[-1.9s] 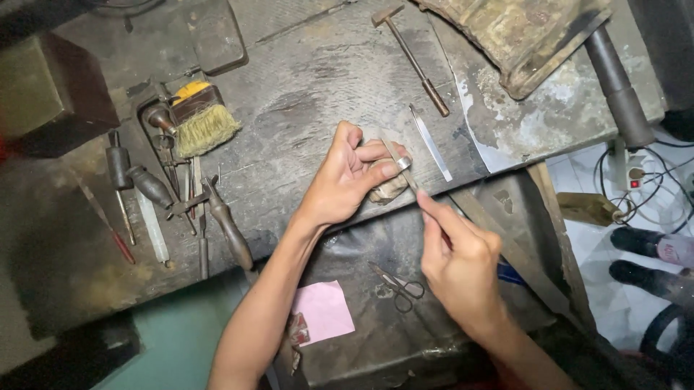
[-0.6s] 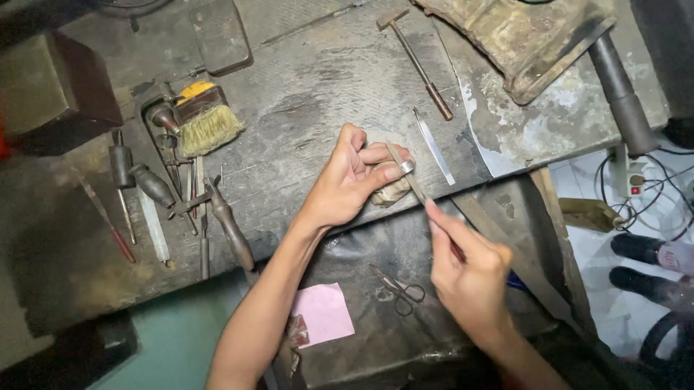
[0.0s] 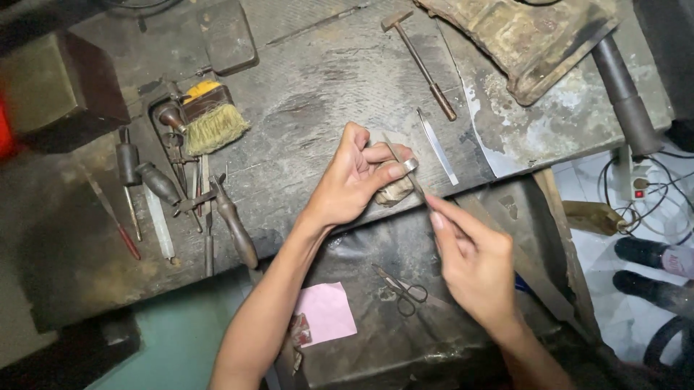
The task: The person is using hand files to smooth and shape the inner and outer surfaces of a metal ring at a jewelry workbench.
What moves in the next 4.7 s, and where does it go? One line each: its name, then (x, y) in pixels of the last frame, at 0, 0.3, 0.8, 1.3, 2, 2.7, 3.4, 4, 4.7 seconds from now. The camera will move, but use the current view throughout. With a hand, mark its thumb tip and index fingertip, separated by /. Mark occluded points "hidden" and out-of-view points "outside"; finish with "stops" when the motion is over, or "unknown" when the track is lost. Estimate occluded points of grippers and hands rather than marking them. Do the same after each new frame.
red-handled hand file: (415, 183) (405, 161) (402, 159) (417, 193) (409, 174) (428, 212) (413, 185) (421, 194) (426, 213)
right hand: (436, 221)/(428, 199) (432, 204)/(422, 190) (430, 203)/(415, 192) (435, 236)/(427, 212) (428, 208)/(420, 189) (451, 256)/(441, 237) (434, 228)/(425, 204) (441, 236)/(436, 215) (445, 253)/(433, 232)

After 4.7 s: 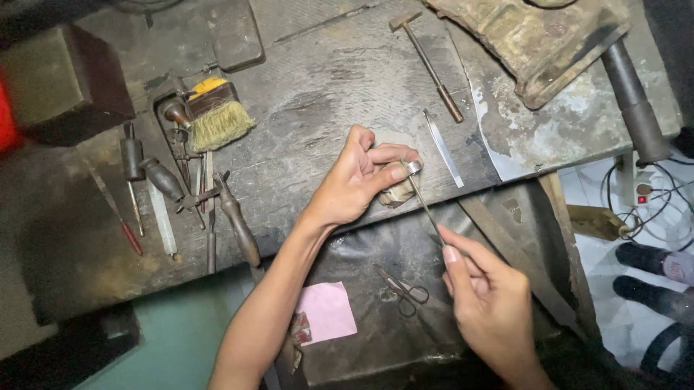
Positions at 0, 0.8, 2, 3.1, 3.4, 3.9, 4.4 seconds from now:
red-handled hand file: (429, 214) (423, 202) (417, 191) (419, 179) (434, 217) (422, 191) (402, 159)
left hand: (402, 169)/(369, 156) (403, 170)/(370, 156) (403, 174)/(377, 153) (401, 168)/(368, 157) (401, 170)/(368, 157) (401, 169)/(369, 158) (403, 169)/(370, 141)
right hand: (448, 255)/(435, 234) (442, 246)/(432, 222) (439, 230)/(421, 211) (438, 214)/(430, 195) (457, 260)/(446, 238) (438, 236)/(429, 219) (425, 196)/(407, 182)

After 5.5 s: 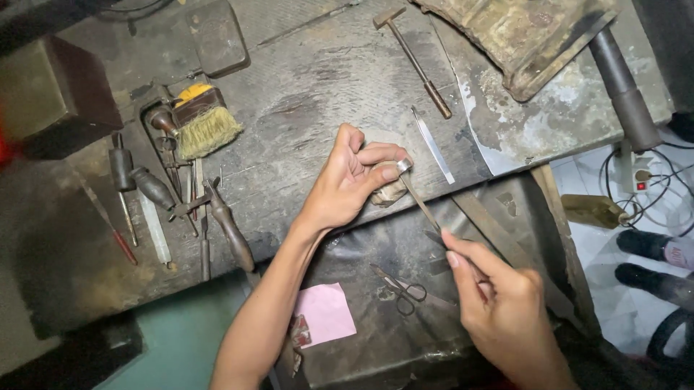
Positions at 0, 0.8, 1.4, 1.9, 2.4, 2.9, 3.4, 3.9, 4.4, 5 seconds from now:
red-handled hand file: (430, 217) (424, 207) (410, 180) (392, 155) (407, 185) (420, 210) (425, 216) (416, 196) (398, 162) (418, 204)
right hand: (453, 262)/(440, 243) (446, 251)/(435, 230) (431, 222)/(424, 200) (416, 194)/(401, 182) (425, 227)/(417, 206) (440, 254)/(428, 229) (443, 260)/(434, 238) (433, 240)/(429, 217) (420, 211)/(412, 187) (439, 252)/(430, 227)

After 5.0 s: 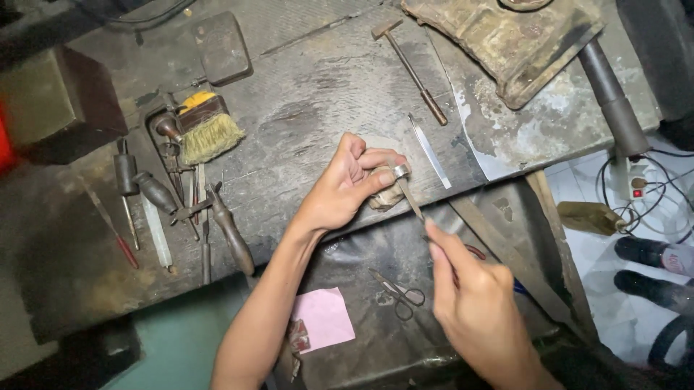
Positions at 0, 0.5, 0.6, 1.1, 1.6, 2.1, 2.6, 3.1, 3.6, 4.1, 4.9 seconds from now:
red-handled hand file: (414, 206) (422, 220) (410, 192) (395, 163) (397, 170) (414, 208) (422, 226) (417, 215) (410, 190) (394, 165) (396, 171)
right hand: (435, 253)/(427, 228) (442, 270)/(437, 240) (426, 236)/(418, 214) (414, 204)/(408, 184) (419, 210)/(407, 196) (434, 252)/(422, 229) (440, 265)/(426, 246) (433, 256)/(427, 235) (429, 228)/(421, 210) (419, 205)/(406, 193) (423, 204)/(408, 190)

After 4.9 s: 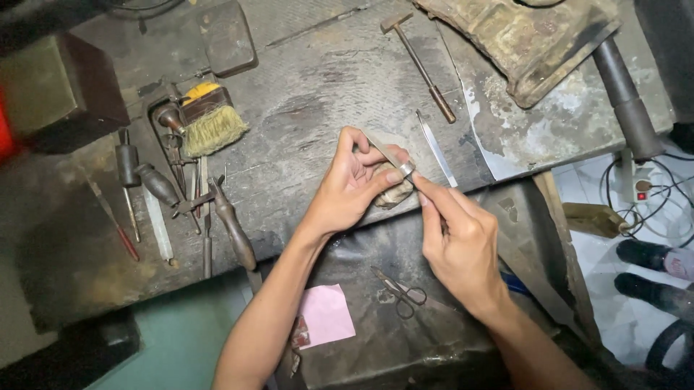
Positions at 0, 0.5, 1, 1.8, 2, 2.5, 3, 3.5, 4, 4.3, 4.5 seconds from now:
red-handled hand file: (399, 164) (421, 202) (427, 195) (399, 159) (429, 215) (417, 191) (402, 164) (402, 163) (417, 200) (404, 167) (435, 225)
right hand: (426, 197)/(411, 183) (447, 241)/(437, 222) (457, 231)/(446, 214) (422, 201)/(412, 185) (447, 254)/(440, 236) (437, 229)/(427, 216) (427, 201)/(410, 189) (424, 202)/(410, 188) (433, 235)/(425, 220) (424, 208)/(419, 190) (452, 254)/(444, 238)

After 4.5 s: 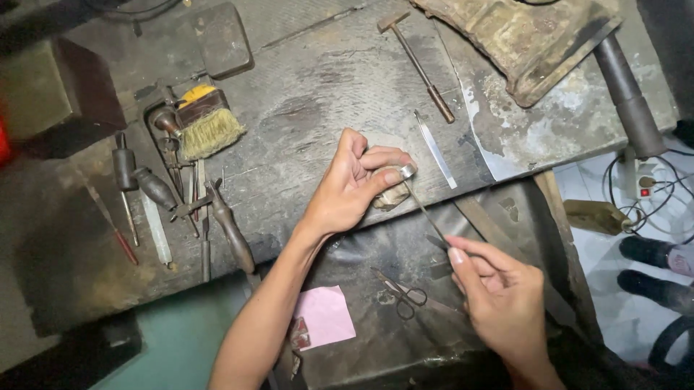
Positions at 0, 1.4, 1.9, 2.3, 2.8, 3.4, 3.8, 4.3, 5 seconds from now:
red-handled hand file: (436, 227) (421, 205) (406, 174) (413, 191) (398, 167) (421, 216) (418, 198) (396, 164) (407, 170)
right hand: (453, 256)/(445, 240) (442, 244)/(431, 229) (427, 209)/(417, 197) (429, 224)/(422, 211) (418, 201)/(402, 190) (444, 251)/(429, 234) (433, 241)/(426, 217) (418, 197)/(405, 186) (429, 206)/(417, 196)

